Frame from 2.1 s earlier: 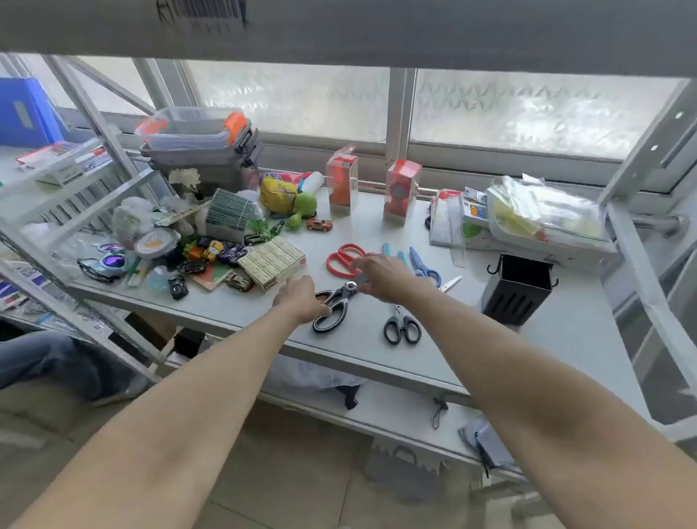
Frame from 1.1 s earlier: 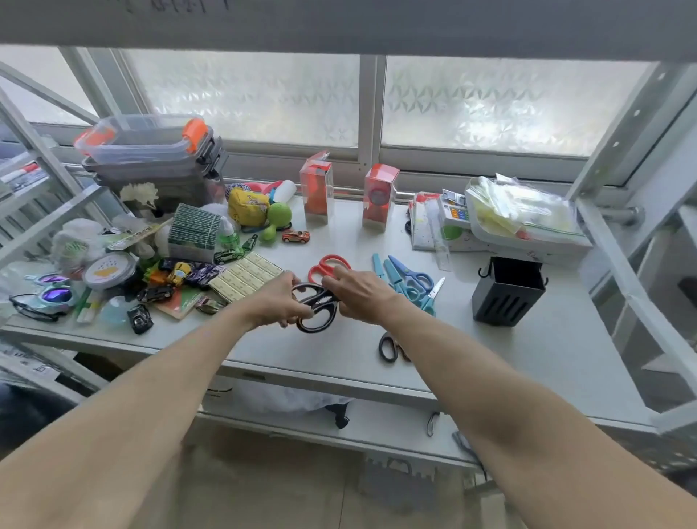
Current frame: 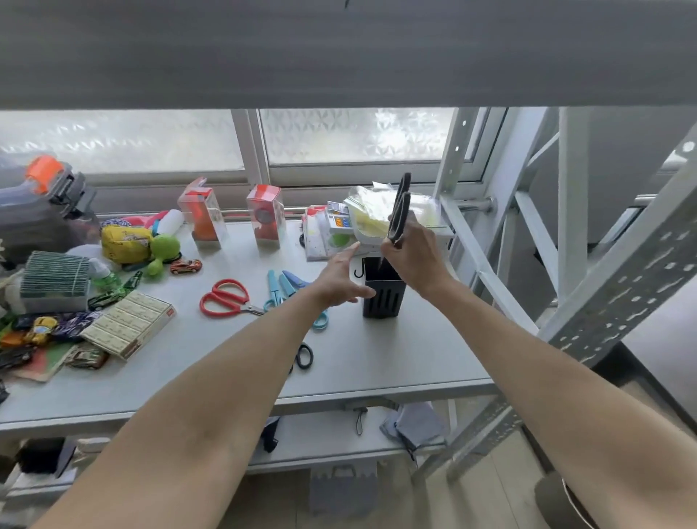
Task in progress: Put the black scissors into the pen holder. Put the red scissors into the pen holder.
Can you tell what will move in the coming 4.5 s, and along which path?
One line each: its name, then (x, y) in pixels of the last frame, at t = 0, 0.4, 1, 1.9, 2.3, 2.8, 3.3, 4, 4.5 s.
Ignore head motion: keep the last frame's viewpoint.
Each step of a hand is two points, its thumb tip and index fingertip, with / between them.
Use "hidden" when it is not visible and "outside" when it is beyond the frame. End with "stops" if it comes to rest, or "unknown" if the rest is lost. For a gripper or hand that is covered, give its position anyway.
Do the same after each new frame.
large black scissors: (399, 218) (373, 249) (365, 250) (369, 251) stops
left hand: (374, 293)/(359, 243) (376, 287)/(371, 253) (375, 287)/(373, 259) (372, 290)/(369, 257) (373, 289)/(369, 256) (373, 291)/(370, 256) (365, 291)/(361, 252) (275, 338)/(265, 330) (246, 338)/(228, 321)
right hand: (387, 241)/(391, 231) (372, 270)/(370, 260) (364, 266)/(372, 259) (352, 265)/(370, 260) (355, 275)/(374, 260) (372, 285)/(369, 260) (396, 268)/(382, 245) (323, 334)/(324, 325) (270, 322)/(260, 305)

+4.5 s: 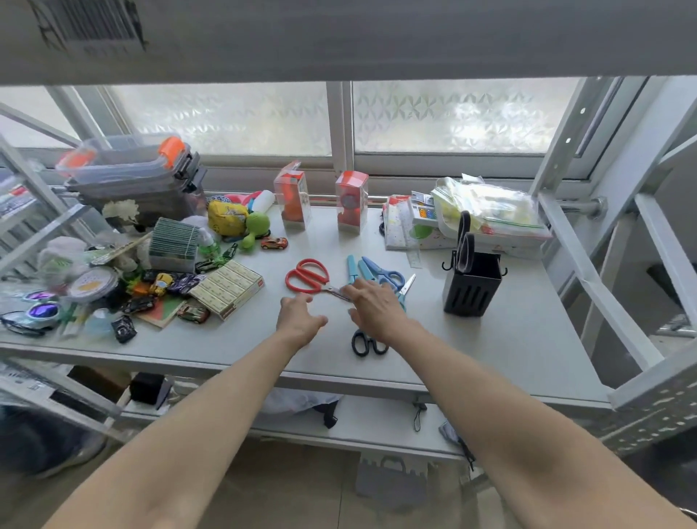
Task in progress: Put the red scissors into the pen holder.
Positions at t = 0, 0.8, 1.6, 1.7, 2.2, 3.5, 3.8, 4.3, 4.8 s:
red scissors: (313, 280) (310, 273) (292, 277) (304, 266) (496, 292) (476, 249) (463, 247) (475, 249) (474, 246)
left hand: (326, 316)/(309, 298) (299, 288)/(293, 279) (294, 269)/(295, 272) (308, 254)/(310, 258) (434, 268)/(425, 254) (463, 284)/(464, 249) (464, 283)/(461, 258) (465, 278)/(463, 255) (463, 273)/(463, 251)
right hand: (350, 304)/(342, 287) (316, 290)/(321, 268) (304, 296)/(305, 275) (311, 290)/(316, 266) (465, 305)/(480, 292) (471, 283)/(463, 261) (459, 277)/(461, 271) (471, 266)/(483, 272) (464, 270)/(476, 274)

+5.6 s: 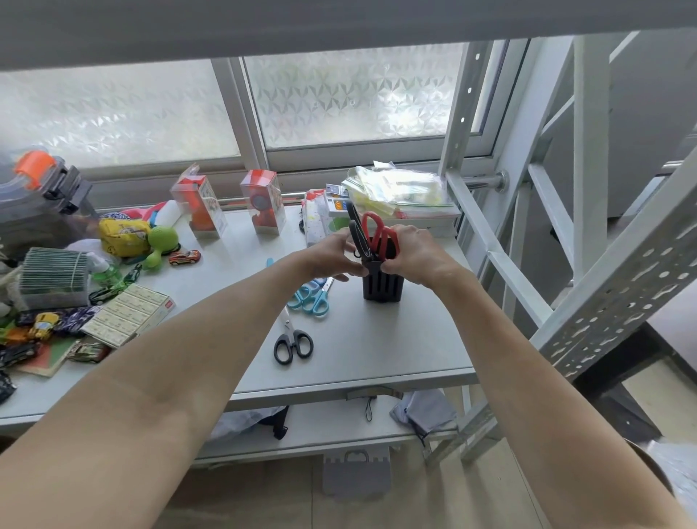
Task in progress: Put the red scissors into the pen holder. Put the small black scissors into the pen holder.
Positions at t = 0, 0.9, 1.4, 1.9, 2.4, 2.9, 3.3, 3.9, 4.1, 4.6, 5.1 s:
small black scissors: (292, 339) (292, 339) (292, 339) (281, 332) (278, 328) (368, 322) (464, 201) (421, 205) (425, 201) hidden hidden
left hand: (365, 275)/(367, 251) (359, 287)/(371, 267) (285, 280)/(281, 252) (287, 341)/(274, 330) (284, 329)/(282, 322) (361, 292)/(373, 308) (371, 275)/(361, 260) (385, 277)/(385, 260) stops
right hand: (382, 264)/(384, 247) (374, 265)/(392, 238) (333, 263)/(339, 257) (291, 331)/(299, 319) (287, 316)/(289, 311) (371, 330)/(370, 303) (453, 196)/(437, 218) (410, 203)/(406, 225) (415, 201)/(412, 218) (404, 218)/(400, 247) (408, 221)/(410, 263)

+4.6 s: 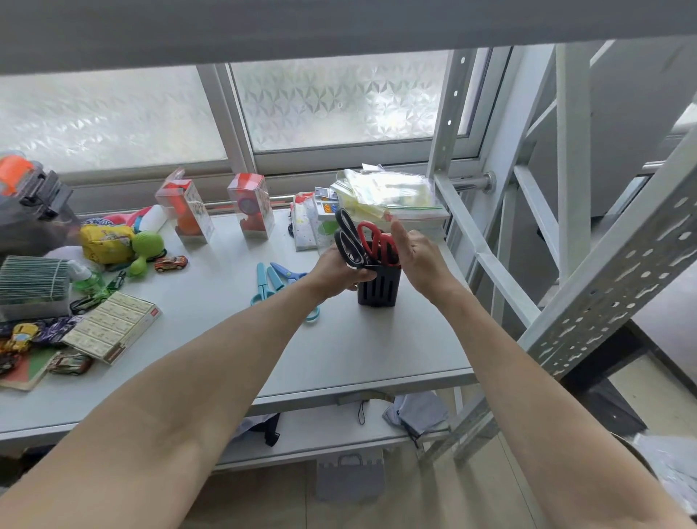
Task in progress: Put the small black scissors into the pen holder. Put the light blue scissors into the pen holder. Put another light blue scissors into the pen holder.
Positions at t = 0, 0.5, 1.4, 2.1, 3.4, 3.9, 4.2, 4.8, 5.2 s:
light blue scissors: (313, 314) hidden hidden (301, 319) (425, 206) hidden hidden hidden hidden
left hand: (373, 276)/(373, 260) (375, 280)/(374, 263) (277, 308)/(274, 279) (299, 326)/(296, 295) (373, 277)/(365, 258) (374, 277)/(371, 263) (375, 277)/(372, 264) (257, 306)/(251, 292) (262, 301)/(262, 284)
right hand: (392, 222)/(389, 250) (397, 224)/(399, 266) (286, 307)/(293, 284) (295, 322)/(307, 312) (420, 201)/(415, 216) (411, 220)/(396, 251) (405, 237)/(399, 261) (297, 296)/(297, 298) (275, 314)/(272, 304)

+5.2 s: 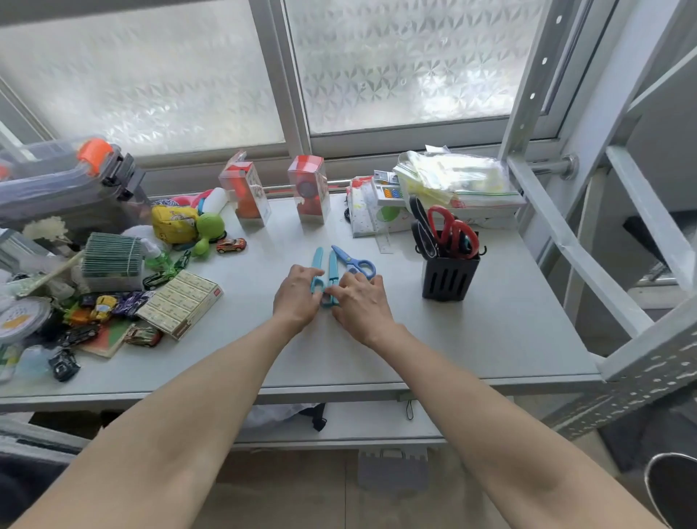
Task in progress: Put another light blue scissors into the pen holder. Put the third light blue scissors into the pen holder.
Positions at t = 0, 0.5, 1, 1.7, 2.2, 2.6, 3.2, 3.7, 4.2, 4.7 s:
light blue scissors with blade cover: (317, 267) (326, 284) (340, 297) (537, 242) (487, 208) (469, 227) (472, 236) stops
light blue scissors with blade cover: (332, 278) (340, 306) (349, 334) (365, 325) (365, 325) (365, 325) (365, 325) (361, 322) (494, 289) (512, 205)
left hand: (320, 287)/(320, 270) (327, 303)/(328, 296) (339, 311)/(336, 297) (430, 275)/(414, 243) (454, 262)/(440, 235) (451, 263)/(436, 235) (359, 317)/(344, 298) (361, 337)/(353, 311) (411, 287)/(393, 254) (444, 268)/(440, 249)
right hand: (334, 302)/(330, 291) (337, 318)/(342, 314) (363, 323)/(355, 316) (528, 247)/(539, 241) (481, 217)/(489, 208) (485, 211)/(474, 229) (372, 291)/(369, 278) (375, 310)/(367, 300) (476, 293)/(485, 285) (504, 204)/(491, 212)

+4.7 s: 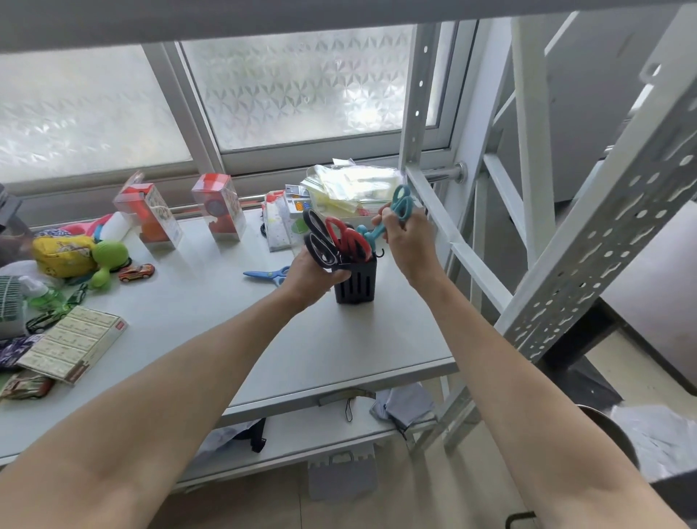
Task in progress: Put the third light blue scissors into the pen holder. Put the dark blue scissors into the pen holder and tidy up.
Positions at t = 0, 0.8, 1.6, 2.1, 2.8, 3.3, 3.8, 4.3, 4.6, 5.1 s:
light blue scissors with blade cover: (393, 212) (367, 251) stops
dark blue scissors: (269, 275) (269, 275) (269, 275) (277, 291) (315, 335) (436, 232) (380, 218) (361, 231) (360, 234) (359, 238)
left hand: (348, 273)/(344, 256) (349, 273)/(345, 250) (265, 296)/(255, 269) (271, 296)/(272, 279) (309, 341)/(305, 331) (343, 284)/(322, 254) (350, 277)/(345, 249) (351, 278)/(344, 250) (346, 278)/(338, 254) (343, 281)/(330, 251)
right hand: (389, 211)/(380, 219) (357, 214)/(361, 233) (291, 308)/(292, 296) (286, 292)/(289, 284) (324, 324)/(321, 320) (453, 210)/(441, 227) (378, 199)/(382, 206) (362, 208)/(368, 232) (358, 215)/(363, 230) (362, 287)/(350, 225)

